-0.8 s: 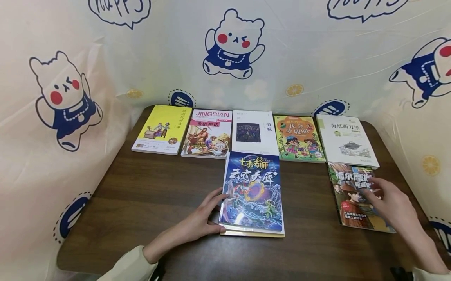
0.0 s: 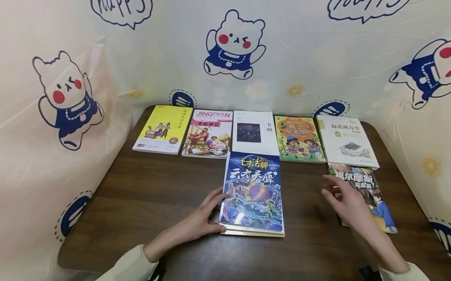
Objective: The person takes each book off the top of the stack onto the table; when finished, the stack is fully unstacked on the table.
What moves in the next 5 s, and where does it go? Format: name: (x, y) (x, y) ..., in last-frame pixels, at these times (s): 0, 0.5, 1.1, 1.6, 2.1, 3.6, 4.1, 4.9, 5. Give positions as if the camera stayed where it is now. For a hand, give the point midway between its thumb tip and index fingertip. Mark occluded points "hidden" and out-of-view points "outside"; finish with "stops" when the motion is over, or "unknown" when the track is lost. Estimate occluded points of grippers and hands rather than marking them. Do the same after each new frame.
dark blue fantasy book: (253, 191) (253, 191) (253, 191) (253, 190) (254, 190) (263, 193) (265, 195) (273, 199) (274, 199)
right hand: (317, 184) (283, 184) (263, 192) (262, 194) (263, 194) (275, 197) (280, 198) (289, 200) (290, 200)

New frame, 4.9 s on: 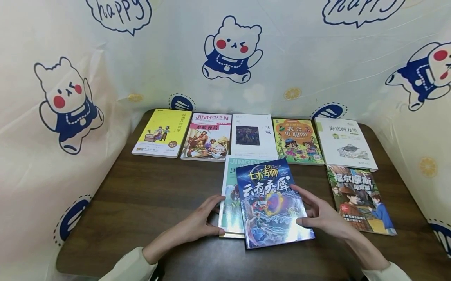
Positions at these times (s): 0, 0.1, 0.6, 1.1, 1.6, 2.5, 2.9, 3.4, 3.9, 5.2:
dark blue fantasy book: (272, 201) (272, 201) (279, 200) (288, 196) (304, 193) (317, 199) (313, 202) (310, 199) stops
right hand: (288, 202) (288, 202) (296, 201) (306, 199) (321, 197) (336, 202) (330, 204) (324, 203) (323, 205) (328, 206)

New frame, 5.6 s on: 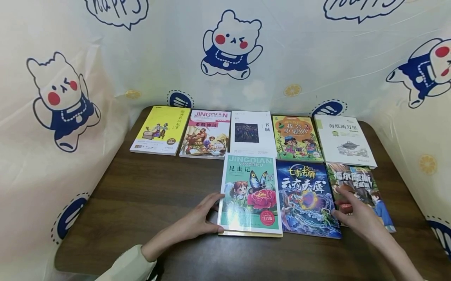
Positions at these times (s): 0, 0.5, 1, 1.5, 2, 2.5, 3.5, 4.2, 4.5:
left hand: (218, 211) (218, 211) (218, 211) (218, 211) (219, 211) (219, 204) (216, 189) (221, 188) (215, 185)
right hand: (328, 201) (317, 194) (284, 198) (267, 207) (267, 210) stops

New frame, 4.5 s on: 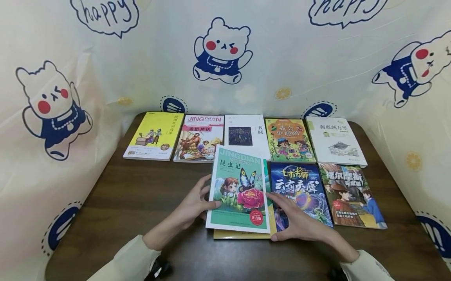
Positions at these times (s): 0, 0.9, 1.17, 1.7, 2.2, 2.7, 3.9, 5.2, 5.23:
green book with butterfly and rose: (239, 189) (210, 181) (197, 181) (182, 189) (177, 194) (186, 196) stops
left hand: (209, 188) (180, 183) (167, 184) (151, 191) (148, 196) (158, 198) (159, 206) (165, 203) (165, 203)

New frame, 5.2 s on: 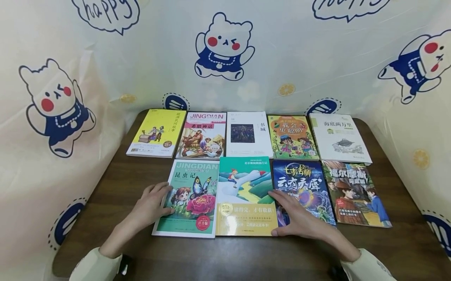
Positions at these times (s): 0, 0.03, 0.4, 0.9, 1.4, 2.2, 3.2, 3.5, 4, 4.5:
teal and yellow book with flying goose: (246, 195) (246, 195) (246, 195) (246, 195) (246, 195) (246, 195) (246, 194) (245, 191) (237, 188) (229, 181)
left hand: (167, 200) (167, 201) (172, 198) (189, 192) (211, 199) (216, 198) (219, 206) (219, 204) (209, 201) (201, 196)

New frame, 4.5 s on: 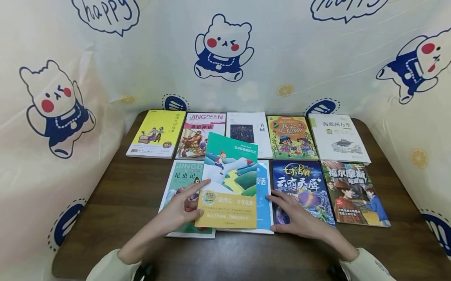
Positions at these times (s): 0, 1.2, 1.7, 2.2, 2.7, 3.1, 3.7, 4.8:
teal and yellow book with flying goose: (229, 181) (182, 169) (163, 169) (138, 170) (127, 178) (118, 185) (124, 191) hidden
left hand: (201, 196) (153, 186) (133, 186) (107, 186) (93, 193) (84, 197) (90, 201) unknown

